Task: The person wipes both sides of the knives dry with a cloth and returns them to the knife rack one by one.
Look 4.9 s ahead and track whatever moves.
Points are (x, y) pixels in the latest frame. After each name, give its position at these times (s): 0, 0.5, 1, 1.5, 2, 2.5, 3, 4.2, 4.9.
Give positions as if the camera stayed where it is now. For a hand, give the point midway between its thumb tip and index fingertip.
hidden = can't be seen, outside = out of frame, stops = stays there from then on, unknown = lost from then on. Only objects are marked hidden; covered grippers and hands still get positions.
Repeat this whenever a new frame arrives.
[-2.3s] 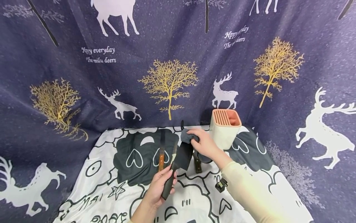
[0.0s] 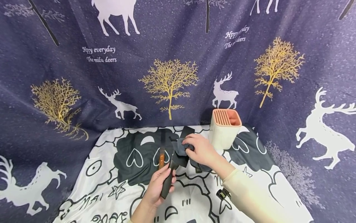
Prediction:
dark gray cloth: (185, 149) (197, 138) (184, 146) (184, 147) (192, 135) (185, 146) (183, 151) (178, 158) (190, 141)
right hand: (184, 147) (195, 135) (183, 146) (182, 147) (190, 134) (184, 144) (180, 149) (176, 154) (187, 140)

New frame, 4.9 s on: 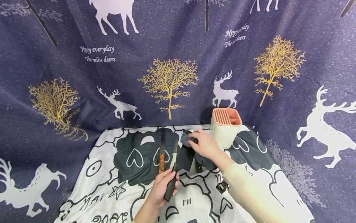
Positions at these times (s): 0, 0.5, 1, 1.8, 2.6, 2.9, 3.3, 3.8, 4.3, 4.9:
large black knife: (181, 163) (181, 163) (178, 161) (180, 163) (174, 155) (178, 154) (178, 151) (177, 150) (179, 151) (177, 155)
dark gray cloth: (190, 141) (202, 137) (182, 160) (196, 146) (191, 157) (180, 171) (175, 170) (175, 167) (177, 158) (171, 175)
left hand: (177, 171) (176, 170) (174, 165) (176, 169) (168, 162) (174, 159) (172, 157) (172, 158) (173, 160) (169, 158)
right hand: (187, 139) (199, 134) (180, 158) (191, 140) (189, 156) (178, 170) (168, 169) (169, 165) (173, 157) (165, 173)

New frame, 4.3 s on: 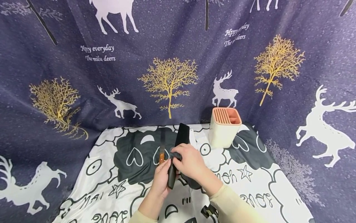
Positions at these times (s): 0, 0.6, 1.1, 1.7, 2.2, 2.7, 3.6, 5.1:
large black knife: (179, 151) (176, 154) (178, 152) (174, 152) (178, 151) (175, 153) (179, 153) (167, 154)
dark gray cloth: (177, 157) (170, 173) (174, 163) (189, 158) (181, 161) (178, 179) (175, 165) (211, 178)
left hand: (173, 159) (169, 157) (171, 160) (167, 157) (172, 158) (169, 156) (173, 161) (162, 159)
right hand: (172, 156) (164, 172) (169, 161) (181, 151) (174, 159) (170, 176) (167, 165) (201, 175)

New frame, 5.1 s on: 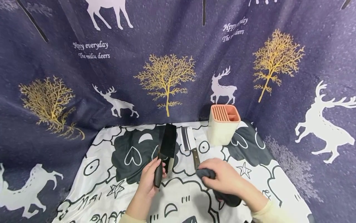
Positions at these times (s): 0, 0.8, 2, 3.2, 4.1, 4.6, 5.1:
large black knife: (165, 153) (166, 152) (167, 144) (180, 111) (202, 106) (205, 106) (205, 105)
dark gray cloth: (210, 178) (249, 176) (249, 178) (251, 180) stops
left hand: (160, 158) (160, 158) (161, 149) (177, 107) (198, 102) (201, 100) (200, 97)
right hand: (200, 174) (243, 165) (243, 164) (226, 127) stops

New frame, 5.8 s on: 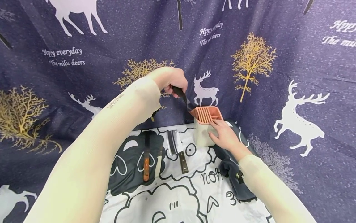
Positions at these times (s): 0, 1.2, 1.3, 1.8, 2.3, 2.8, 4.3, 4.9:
large black knife: (187, 103) (198, 102) (199, 104) (198, 106) (198, 106) (197, 107) stops
long knife with orange wooden handle: (147, 156) (147, 156) (147, 156) (147, 156) (147, 156) (147, 156) (147, 156) (129, 157)
left hand: (182, 92) (199, 90) (200, 93) (199, 101) (203, 102) (201, 97) (141, 165) (145, 169)
right hand: (209, 127) (209, 127) (210, 127) (210, 127) (210, 126) (210, 126) (204, 159) (208, 165)

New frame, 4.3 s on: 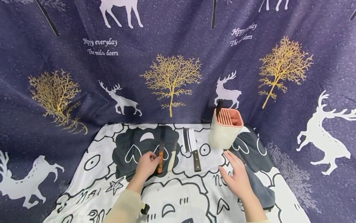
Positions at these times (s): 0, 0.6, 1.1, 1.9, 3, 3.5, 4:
dark gray cloth: (257, 188) (257, 188) (250, 183) (249, 182) (249, 180) (246, 164) (221, 145)
left hand: (157, 159) (160, 163) (160, 163) (160, 160) (161, 161) (162, 162) (167, 161)
right hand: (222, 161) (225, 168) (242, 168) (245, 175) (252, 174) (249, 158) (223, 139)

